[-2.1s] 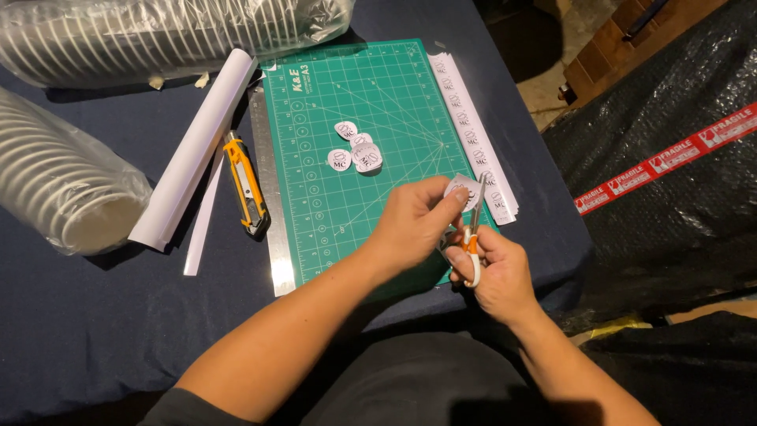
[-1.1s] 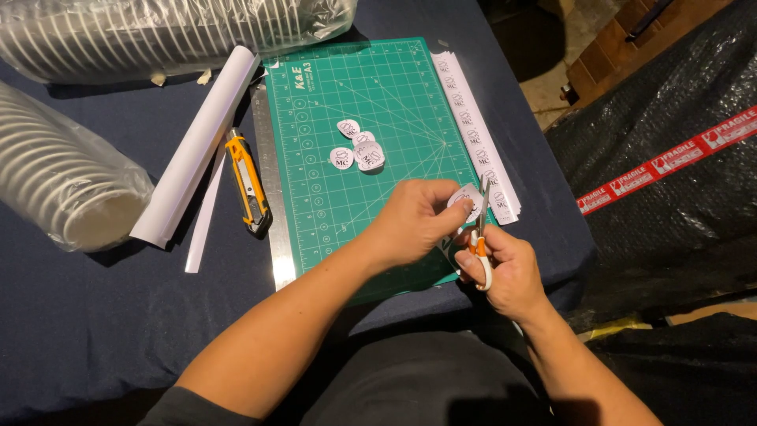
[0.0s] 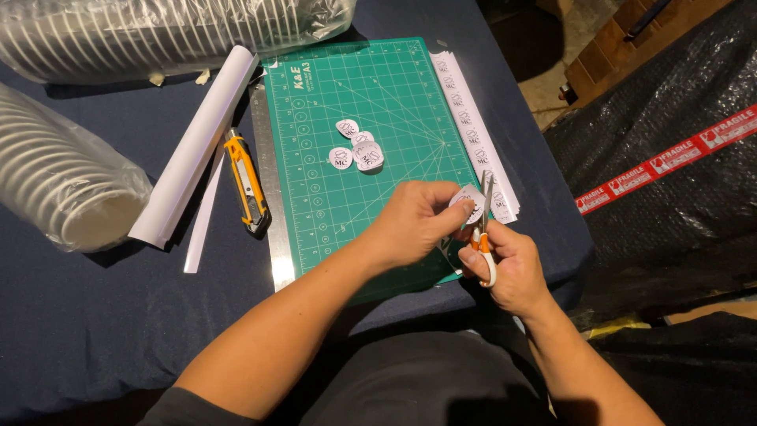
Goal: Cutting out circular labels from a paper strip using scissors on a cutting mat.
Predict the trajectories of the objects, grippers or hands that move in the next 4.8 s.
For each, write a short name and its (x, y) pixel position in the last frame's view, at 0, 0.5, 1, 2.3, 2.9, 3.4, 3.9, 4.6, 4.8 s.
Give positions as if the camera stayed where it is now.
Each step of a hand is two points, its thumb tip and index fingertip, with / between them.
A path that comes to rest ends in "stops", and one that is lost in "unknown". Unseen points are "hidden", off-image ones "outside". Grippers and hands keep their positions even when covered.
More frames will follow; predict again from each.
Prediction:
left hand: (475, 205)/(467, 226) (472, 212)/(462, 234) (470, 211)/(461, 232) (466, 197)/(467, 215) (464, 196)/(463, 216) (467, 196)/(467, 214) (470, 198)/(471, 220) (464, 195)/(469, 215) (463, 194)/(468, 216)
right hand: (458, 249)/(467, 254) (460, 256)/(462, 250) (461, 257)/(462, 249) (450, 250)/(455, 252) (449, 250)/(453, 247) (453, 252)/(458, 249) stops

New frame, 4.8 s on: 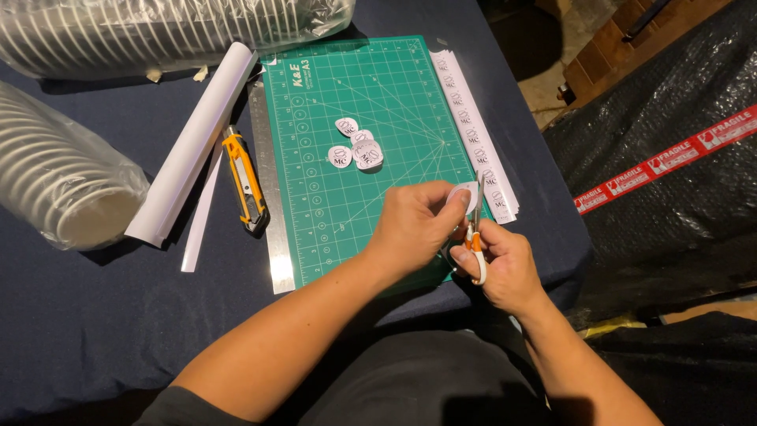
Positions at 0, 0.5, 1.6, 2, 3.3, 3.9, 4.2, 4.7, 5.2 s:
round MC paper label: (464, 196) (465, 197) (467, 205) (466, 205) (465, 212) stops
left hand: (464, 194)/(469, 216) (468, 195)/(471, 215) (468, 204)/(472, 221) (466, 205)/(468, 221) (468, 213)/(467, 231) (472, 212)/(472, 228) (471, 213)/(473, 228) (470, 215)/(468, 231) (464, 214)/(461, 228)
right hand: (450, 250)/(460, 255) (453, 253)/(460, 253) (458, 254)/(462, 251) (458, 256)/(462, 252) (460, 260)/(460, 251) (457, 259)/(459, 256) (458, 257)/(463, 255) (459, 261)/(460, 253) (461, 264)/(461, 254)

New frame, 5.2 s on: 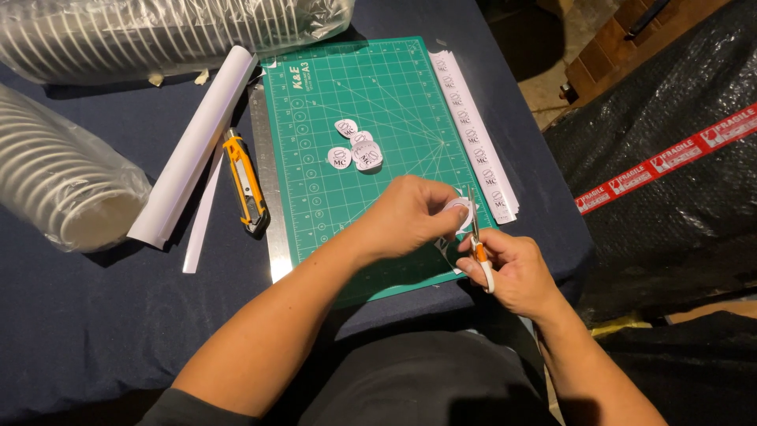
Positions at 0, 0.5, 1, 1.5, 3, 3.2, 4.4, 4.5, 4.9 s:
left hand: (463, 214)/(460, 228) (467, 203)/(469, 216) (470, 206)/(474, 216) (471, 205)/(474, 216) (460, 208)/(460, 222) stops

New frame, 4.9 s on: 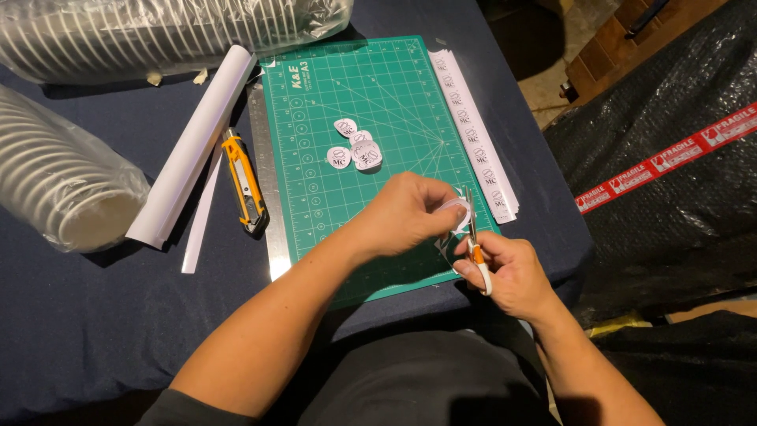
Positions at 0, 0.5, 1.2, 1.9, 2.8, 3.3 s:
orange and white scissors: (475, 247) (476, 250) (473, 250) (473, 249) (481, 242) (566, 195)
left hand: (460, 213)/(459, 227) (456, 218)/(453, 230) (451, 218)/(449, 231) (452, 220)/(450, 231) (449, 209)/(451, 224) (385, 140)/(390, 130)
right hand: (458, 265)/(457, 256) (460, 271)/(458, 261) (458, 272)/(456, 262) (457, 271)/(456, 262) (464, 256)/(462, 246) (539, 196)/(542, 184)

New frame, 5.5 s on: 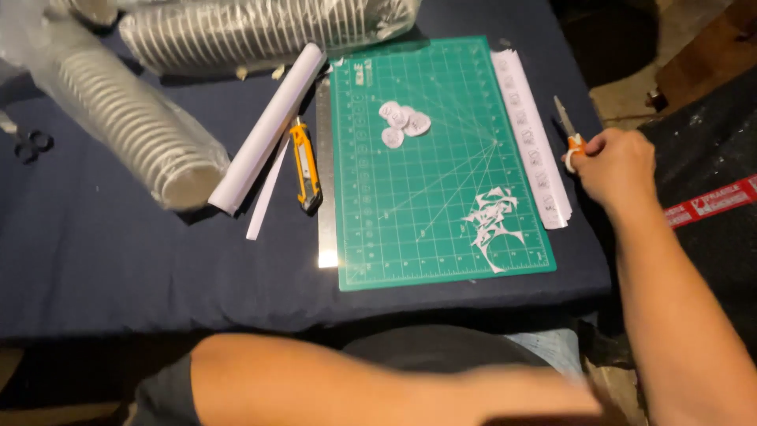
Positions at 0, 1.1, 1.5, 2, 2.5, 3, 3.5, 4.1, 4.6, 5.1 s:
pile of white paper scraps: (492, 220) (488, 154) (481, 158) (481, 158) (484, 112) (471, 76) stops
right hand: (571, 156)/(584, 156) (594, 153)/(593, 151) (593, 152)/(592, 152) (592, 153)/(590, 153) (593, 154)/(590, 155) (540, 177)/(555, 153) (547, 176)/(552, 157) (541, 197)/(566, 173) (548, 198)/(567, 178) (563, 193)/(566, 190)

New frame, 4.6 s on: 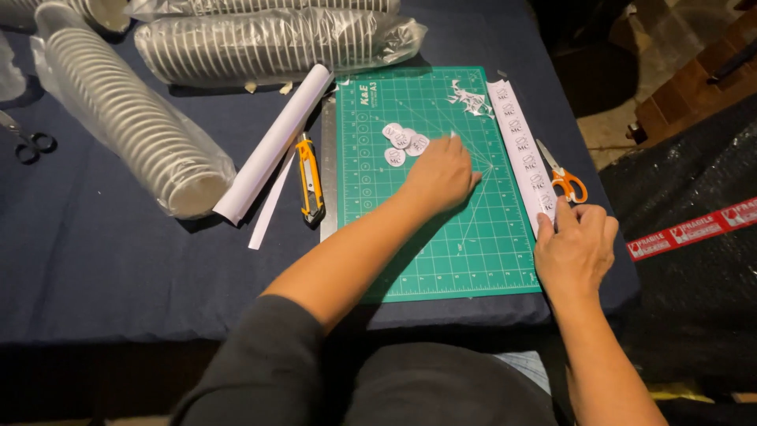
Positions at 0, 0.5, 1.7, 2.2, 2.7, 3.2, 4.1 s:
orange and white scissors: (559, 174) (559, 174) (562, 174) (565, 170) (583, 173) (545, 264) (505, 270)
paper strip of MC labels: (523, 151) (524, 153) (436, 195) (433, 197) (432, 201) (443, 201) (437, 214)
left hand: (478, 179)/(459, 166) (519, 222)/(509, 217) (485, 190)/(462, 193) (483, 191)/(463, 197) (472, 190)/(489, 193) (494, 201)/(479, 205) (497, 210)/(497, 221)
right hand: (544, 218)/(562, 200) (558, 214)/(561, 212) (574, 194)/(581, 188) (559, 180)/(573, 178) (571, 195)/(583, 166) (519, 276)/(521, 265) (486, 282)/(482, 262)

